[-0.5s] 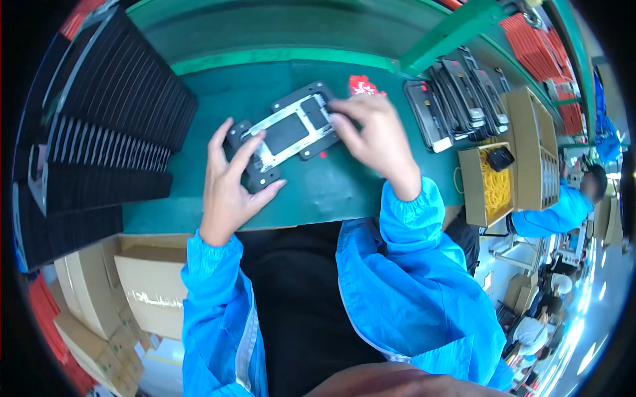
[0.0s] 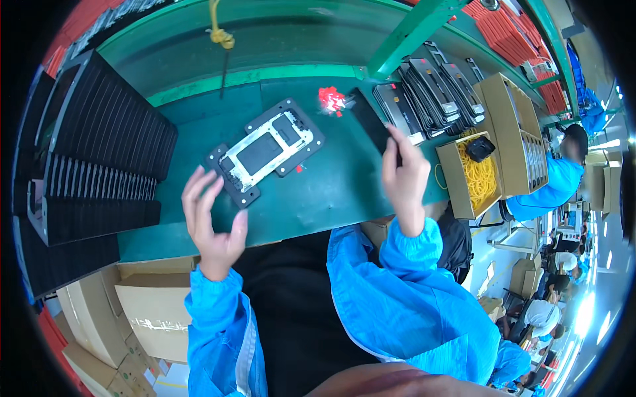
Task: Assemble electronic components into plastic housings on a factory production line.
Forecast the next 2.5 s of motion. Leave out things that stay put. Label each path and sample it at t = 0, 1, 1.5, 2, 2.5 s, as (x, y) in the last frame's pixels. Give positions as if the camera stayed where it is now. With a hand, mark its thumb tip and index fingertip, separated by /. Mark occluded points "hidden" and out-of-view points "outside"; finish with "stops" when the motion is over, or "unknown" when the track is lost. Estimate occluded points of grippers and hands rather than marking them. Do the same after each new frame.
black phone display panel with silver back: (372, 121) (273, 213) (239, 192) (237, 155) (277, 131)
left hand: (251, 215)/(220, 176) (274, 249)/(286, 193) (199, 210)/(251, 175) (239, 184)/(187, 134) (276, 156)/(238, 106)
right hand: (391, 146)/(388, 132) (351, 107)/(353, 115) (278, 203)/(257, 193) (309, 88)/(300, 91) (303, 93)/(289, 94)

